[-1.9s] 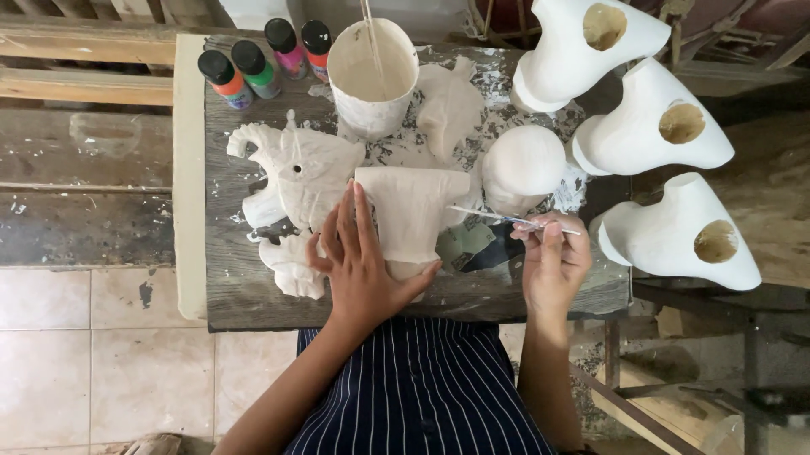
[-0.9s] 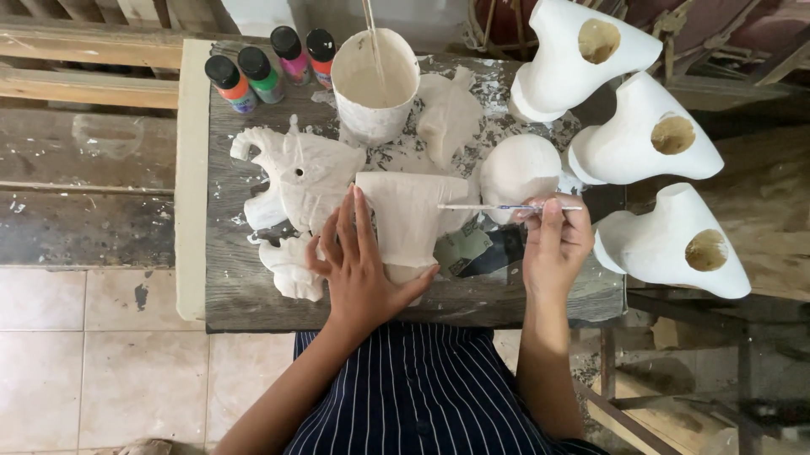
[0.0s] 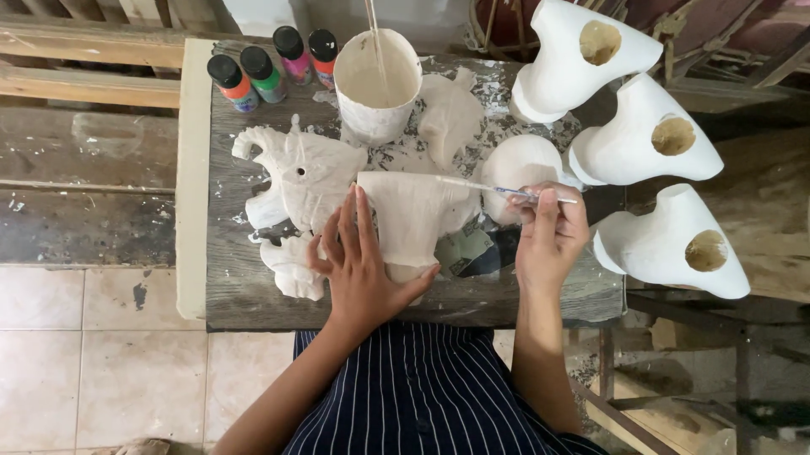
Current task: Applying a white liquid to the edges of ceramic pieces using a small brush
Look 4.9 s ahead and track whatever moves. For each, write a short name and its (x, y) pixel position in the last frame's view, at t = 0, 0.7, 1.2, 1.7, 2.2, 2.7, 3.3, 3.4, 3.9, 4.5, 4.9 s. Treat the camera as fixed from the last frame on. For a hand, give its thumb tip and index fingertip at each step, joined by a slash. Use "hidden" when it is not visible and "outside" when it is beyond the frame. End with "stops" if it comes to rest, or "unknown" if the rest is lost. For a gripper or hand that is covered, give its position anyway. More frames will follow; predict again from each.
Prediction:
thin paintbrush: (506, 191) (494, 186) (499, 192) (510, 214) (504, 221) (510, 201) (501, 216) (506, 208) (491, 233) (488, 223) (474, 229)
right hand: (552, 193)/(536, 197) (540, 182)/(520, 189) (545, 189)/(525, 193) (558, 210)/(543, 218) (550, 211)/(536, 223) (561, 206)/(541, 210) (549, 210)/(533, 217) (555, 211)/(537, 214) (529, 214)/(514, 225) (530, 206)/(512, 212) (505, 208)/(489, 220)

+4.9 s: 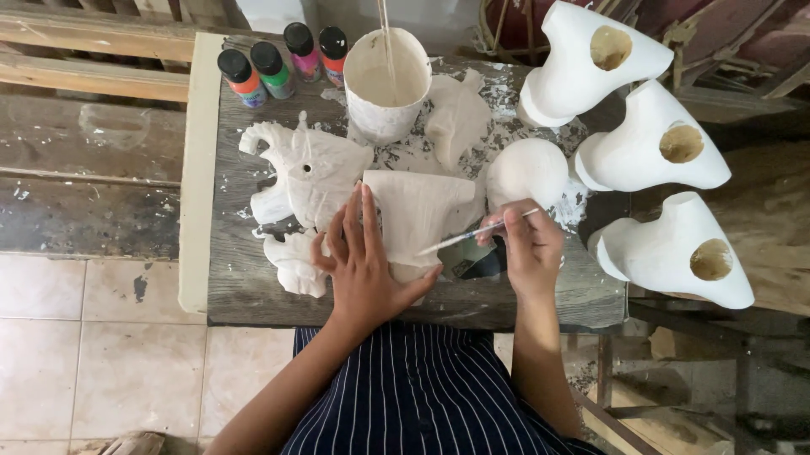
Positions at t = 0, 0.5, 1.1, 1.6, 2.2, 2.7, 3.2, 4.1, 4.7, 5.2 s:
thin paintbrush: (478, 231) (467, 239) (497, 248) (482, 204) (461, 185) (415, 73) (379, 70) (450, 181) (453, 184) (438, 196)
right hand: (511, 211)/(494, 222) (496, 222)/(478, 233) (534, 232)/(516, 244) (521, 187)/(500, 200) (497, 175)/(475, 183) (422, 59)/(420, 64) (380, 78)/(390, 93) (484, 174)/(468, 180) (488, 177)/(470, 184) (468, 185)/(454, 195)

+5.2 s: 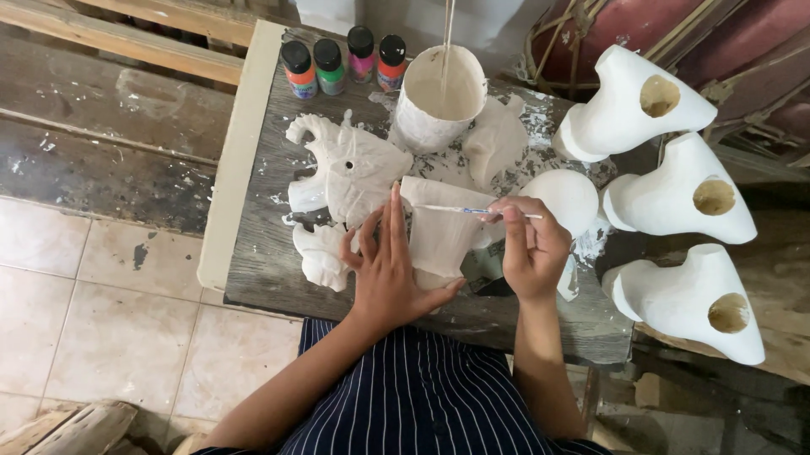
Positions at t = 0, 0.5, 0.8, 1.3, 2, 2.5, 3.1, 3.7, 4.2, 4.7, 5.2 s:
thin paintbrush: (478, 211) (470, 214) (467, 211) (473, 192) (482, 189) (494, 189) (499, 198) (492, 221) (478, 208) (476, 199) (491, 202)
right hand: (511, 205)/(493, 212) (497, 209)/(482, 214) (496, 208)/(479, 212) (502, 193)/(484, 194) (516, 189)/(498, 190) (533, 190)/(513, 194) (541, 199)/(519, 203) (519, 217)/(500, 221) (508, 211)/(488, 214) (505, 204)/(485, 206) (527, 201)/(505, 205)

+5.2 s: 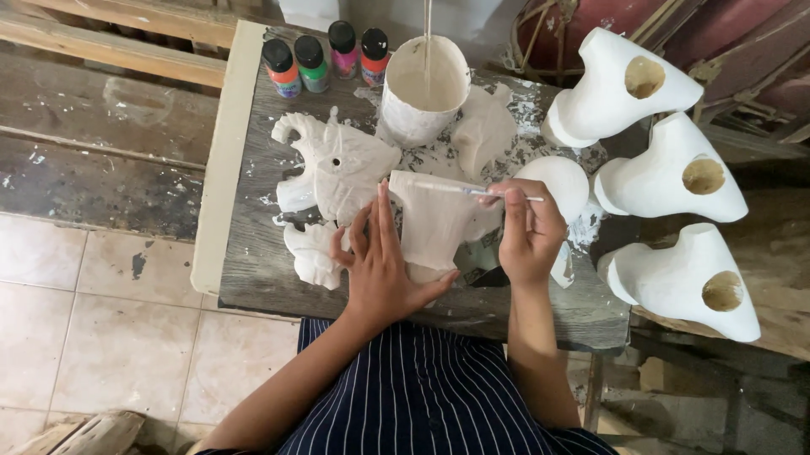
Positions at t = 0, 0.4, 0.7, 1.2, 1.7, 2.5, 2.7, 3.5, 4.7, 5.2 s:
thin paintbrush: (477, 192) (485, 187) (491, 185) (497, 193) (524, 185) (448, 88) (530, 119) (503, 188) (500, 198) (496, 205)
right hand: (513, 189)/(492, 194) (519, 183)/(496, 192) (531, 183)/(504, 188) (542, 190)/(517, 194) (574, 184)/(553, 187) (443, 88)/(444, 96) (577, 104)/(551, 110) (551, 182)/(528, 188) (545, 190)/(521, 197) (536, 189)/(516, 200)

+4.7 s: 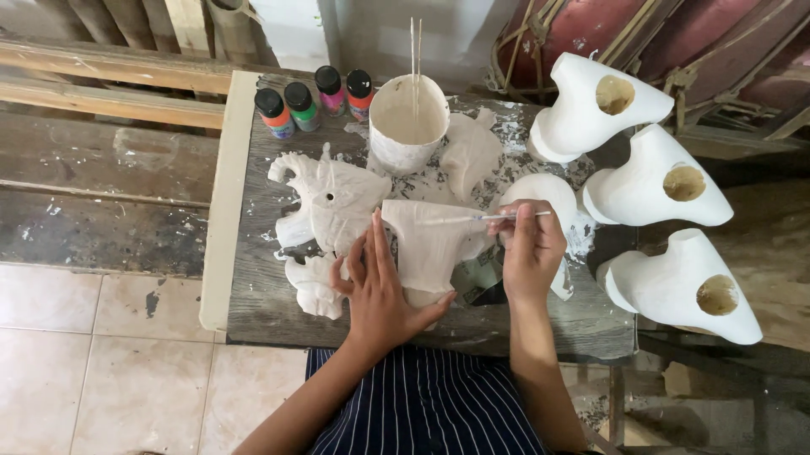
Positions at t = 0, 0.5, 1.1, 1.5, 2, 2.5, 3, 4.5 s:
thin paintbrush: (485, 217) (482, 225) (487, 226) (490, 233) (495, 232) (470, 213) (501, 213) (540, 246)
left hand: (450, 297)/(375, 221) (453, 297)/(373, 219) (453, 296)/(374, 221) (454, 296)/(374, 220) (453, 299)/(374, 219) (451, 298)/(375, 222) (455, 299)/(378, 225) (443, 328)/(385, 259)
right hand: (527, 207)/(505, 215) (518, 207)/(501, 218) (529, 215)/(509, 223) (534, 216)/(514, 227) (541, 216)/(518, 227) (508, 215)/(489, 217) (535, 217)/(516, 216) (583, 264)/(568, 256)

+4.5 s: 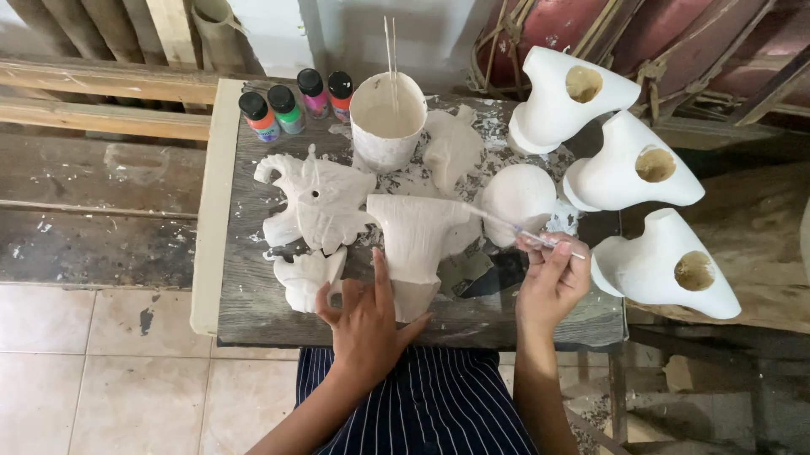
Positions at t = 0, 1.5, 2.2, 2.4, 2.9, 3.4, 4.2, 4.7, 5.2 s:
thin paintbrush: (523, 233) (525, 231) (518, 237) (512, 243) (510, 240) (510, 232) (492, 264) (486, 260) (473, 261)
right hand: (564, 248)/(551, 242) (570, 235)/(551, 236) (560, 236)/(541, 240) (549, 240)/(529, 243) (549, 236)/(531, 237) (552, 228)/(533, 233) (529, 252)/(513, 257) (518, 249)/(504, 254) (507, 248)/(489, 256)

